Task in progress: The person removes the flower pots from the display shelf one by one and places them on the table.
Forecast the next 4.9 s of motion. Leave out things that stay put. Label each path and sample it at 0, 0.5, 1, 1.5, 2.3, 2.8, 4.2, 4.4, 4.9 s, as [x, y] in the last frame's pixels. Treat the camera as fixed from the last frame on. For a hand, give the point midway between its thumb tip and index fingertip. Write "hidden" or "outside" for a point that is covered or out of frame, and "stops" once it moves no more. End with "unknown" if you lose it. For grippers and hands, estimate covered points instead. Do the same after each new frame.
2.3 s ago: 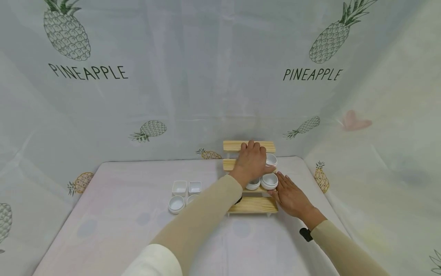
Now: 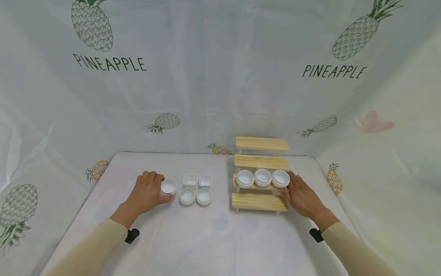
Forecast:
small round white flower pot: [245, 179] [245, 179] [245, 179] [245, 179] [245, 179] [245, 179] [243, 179] [239, 180] [218, 189]
left hand: [165, 191] [164, 197] [166, 199] [166, 200] [174, 189] [217, 178] [243, 182] [239, 183] [218, 192]

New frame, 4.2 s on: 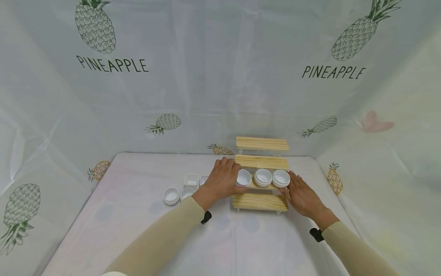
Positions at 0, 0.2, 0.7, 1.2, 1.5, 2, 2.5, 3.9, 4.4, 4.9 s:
small round white flower pot: [243, 179] [239, 180] [218, 189] [205, 210] [203, 214] stops
left hand: [243, 182] [240, 183] [219, 192] [206, 213] [204, 218] [201, 218] [202, 217] [229, 185] [260, 178] [267, 181]

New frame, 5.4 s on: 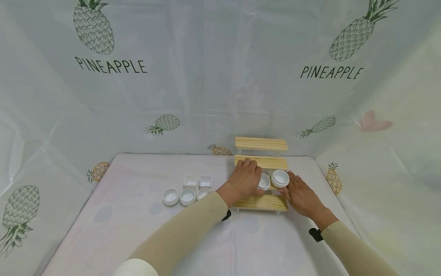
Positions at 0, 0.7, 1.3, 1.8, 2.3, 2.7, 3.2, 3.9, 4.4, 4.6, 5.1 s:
small round white flower pot: [262, 182] [238, 186] [216, 192] [192, 202] [184, 212] [182, 213] stops
left hand: [263, 185] [238, 188] [216, 196] [192, 206] [183, 216] [182, 217] [183, 219] [192, 206] [239, 180] [255, 176] [268, 176]

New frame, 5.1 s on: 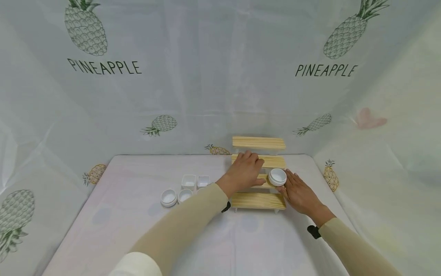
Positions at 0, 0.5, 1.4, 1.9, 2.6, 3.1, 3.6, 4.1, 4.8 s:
small round white flower pot: [277, 177] [278, 177] [278, 178] [277, 179] [267, 179] [236, 184] [184, 193] [154, 212] [161, 214]
left hand: [265, 175] [281, 177] [280, 181] [279, 181] [269, 181] [237, 186] [184, 196] [153, 216] [159, 218]

